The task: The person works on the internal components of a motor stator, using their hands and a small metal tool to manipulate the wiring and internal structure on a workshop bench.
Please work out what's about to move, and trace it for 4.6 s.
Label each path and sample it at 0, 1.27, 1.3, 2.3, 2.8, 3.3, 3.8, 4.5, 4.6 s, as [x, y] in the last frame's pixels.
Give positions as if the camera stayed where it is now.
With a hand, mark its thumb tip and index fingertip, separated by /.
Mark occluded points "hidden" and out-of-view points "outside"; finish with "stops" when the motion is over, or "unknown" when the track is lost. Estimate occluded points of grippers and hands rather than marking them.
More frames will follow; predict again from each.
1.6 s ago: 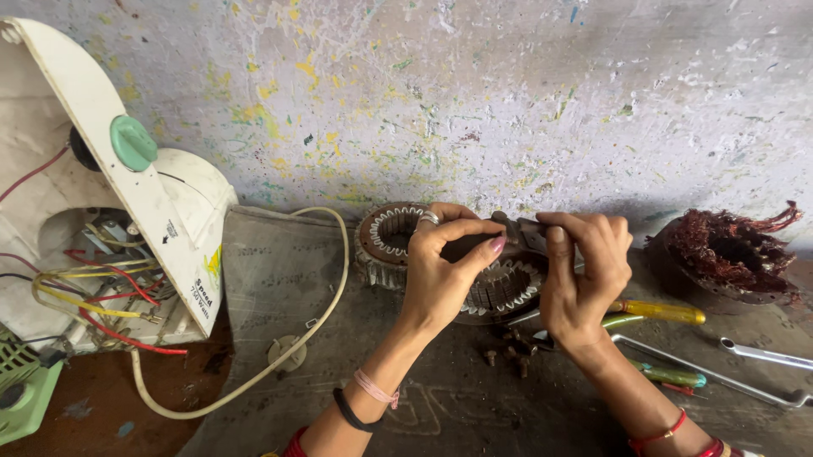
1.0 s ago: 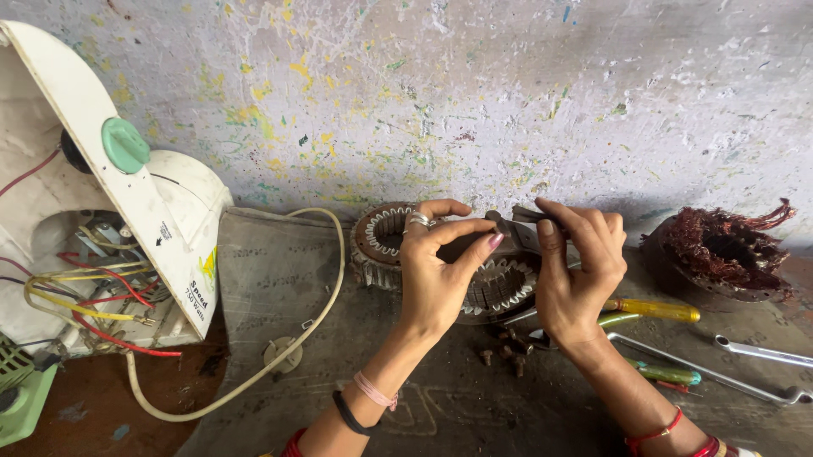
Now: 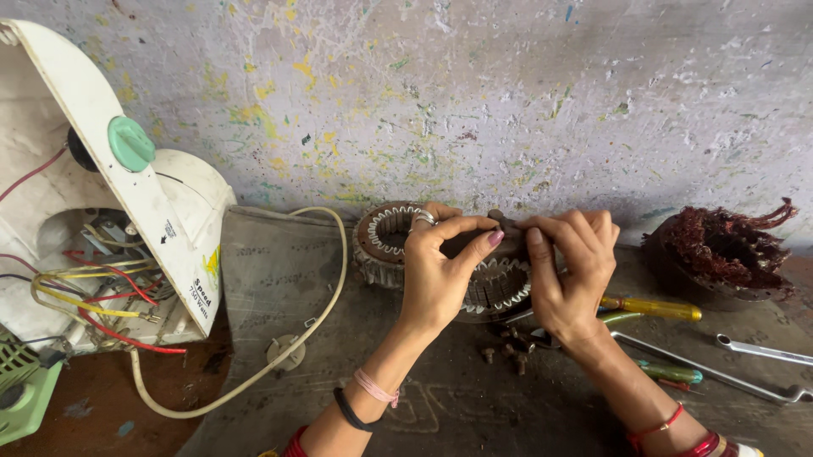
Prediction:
right hand: [531, 229]/[526, 225] [536, 223]/[538, 203] [532, 225]/[535, 204] [512, 241]/[510, 218] [521, 246]/[516, 226] [519, 251]/[519, 240] [511, 244]/[514, 231] stops

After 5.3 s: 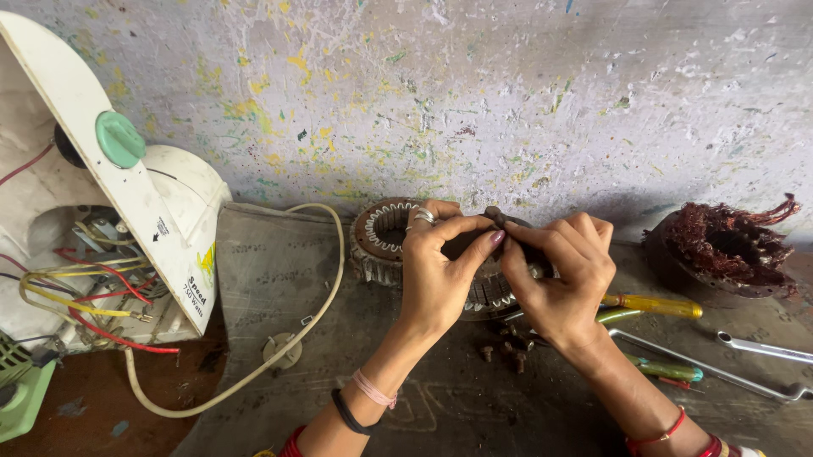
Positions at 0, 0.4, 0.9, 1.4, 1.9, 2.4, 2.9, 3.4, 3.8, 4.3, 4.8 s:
left hand: [499, 237]/[490, 225] [499, 237]/[490, 224] [498, 236]/[490, 225] [498, 237]/[489, 224] [499, 238]/[490, 224] [498, 237]/[489, 224] [499, 237]/[491, 225] [499, 234]/[491, 226] [495, 233]/[490, 217] [495, 234]/[489, 223] [484, 230]/[482, 216]
right hand: [511, 241]/[512, 230] [516, 244]/[515, 231] [516, 245]/[515, 236] [513, 242]/[513, 232] [515, 240]/[513, 230] [520, 246]/[518, 238] [515, 242]/[514, 232] [523, 229]/[524, 218] [526, 230]/[525, 218] [527, 230]/[528, 216] [524, 236]/[525, 223]

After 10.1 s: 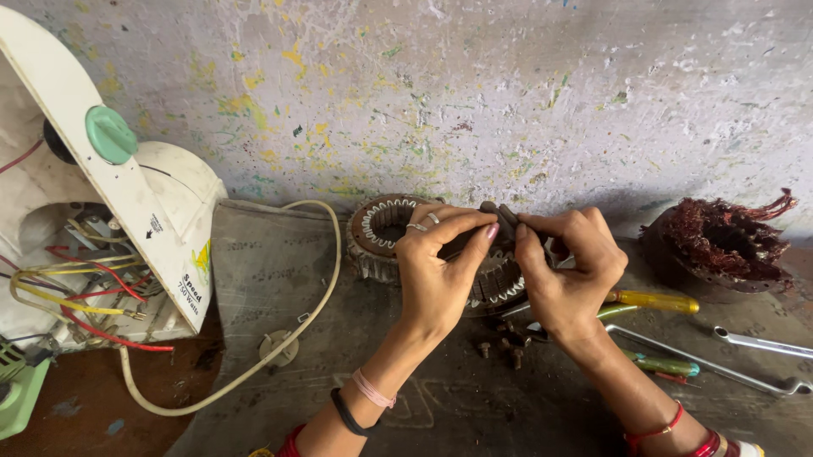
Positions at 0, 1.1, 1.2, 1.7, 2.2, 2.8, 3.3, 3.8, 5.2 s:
right hand: [527, 228]/[530, 221] [525, 236]/[527, 235] [525, 240]/[527, 237] [521, 235]/[522, 230] [521, 237]/[519, 230] [524, 238]/[523, 233] [518, 233]/[518, 227] [526, 237]/[522, 230] [527, 219]/[531, 207]

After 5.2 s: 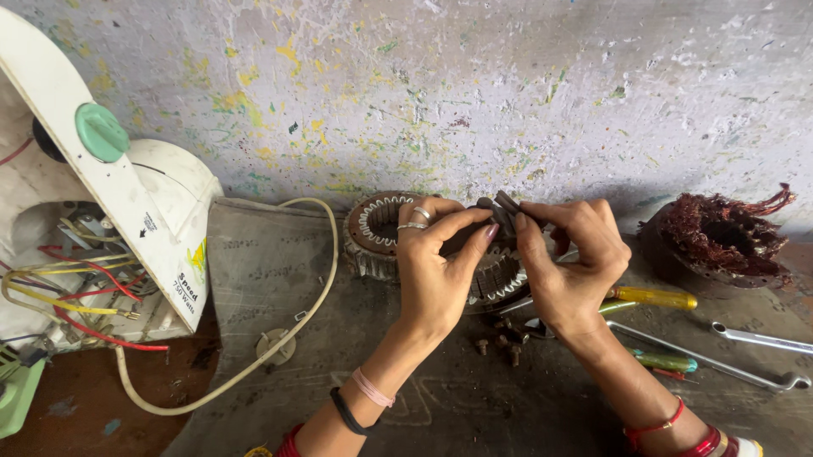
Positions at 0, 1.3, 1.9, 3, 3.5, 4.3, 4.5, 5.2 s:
small dark metal file: [511, 206] [509, 209] [509, 218] [504, 222] [504, 224] [502, 221] [503, 222] [526, 208]
left hand: [492, 229]/[485, 214] [490, 230]/[484, 214] [487, 230]/[483, 212] [490, 230]/[487, 213] [490, 230]/[486, 216] [490, 230]/[489, 218] [490, 230]/[489, 215] [478, 220]/[477, 206]
right hand: [523, 216]/[527, 205] [516, 219]/[522, 203] [527, 222]/[531, 222] [521, 233]/[523, 238] [517, 235]/[521, 238] [516, 232]/[522, 236] [514, 237]/[523, 244] [545, 212]/[542, 221]

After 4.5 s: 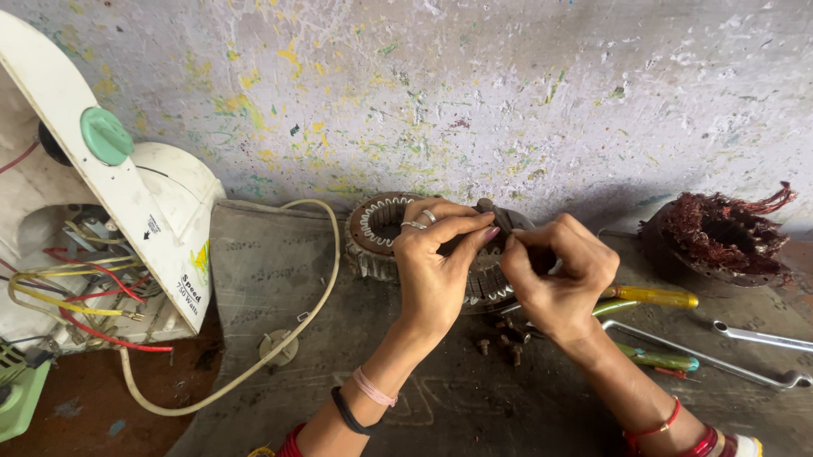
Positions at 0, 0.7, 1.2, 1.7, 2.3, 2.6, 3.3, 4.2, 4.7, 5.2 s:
small dark metal file: [504, 221] [528, 207] [538, 204] [548, 204] [537, 211] [533, 214] stops
left hand: [491, 229]/[490, 214] [479, 219]/[478, 205] [481, 224]/[478, 211] [498, 223]/[493, 214] [501, 223]/[499, 212] [494, 234]/[502, 215] [500, 227]/[477, 218] [508, 230]/[476, 219] [495, 231]/[496, 205] [508, 220]/[500, 206]
right hand: [515, 236]/[524, 243] [547, 210]/[544, 220] [555, 207]/[553, 215] [564, 208]/[560, 212] [553, 213]/[550, 219] [550, 217]/[548, 226] stops

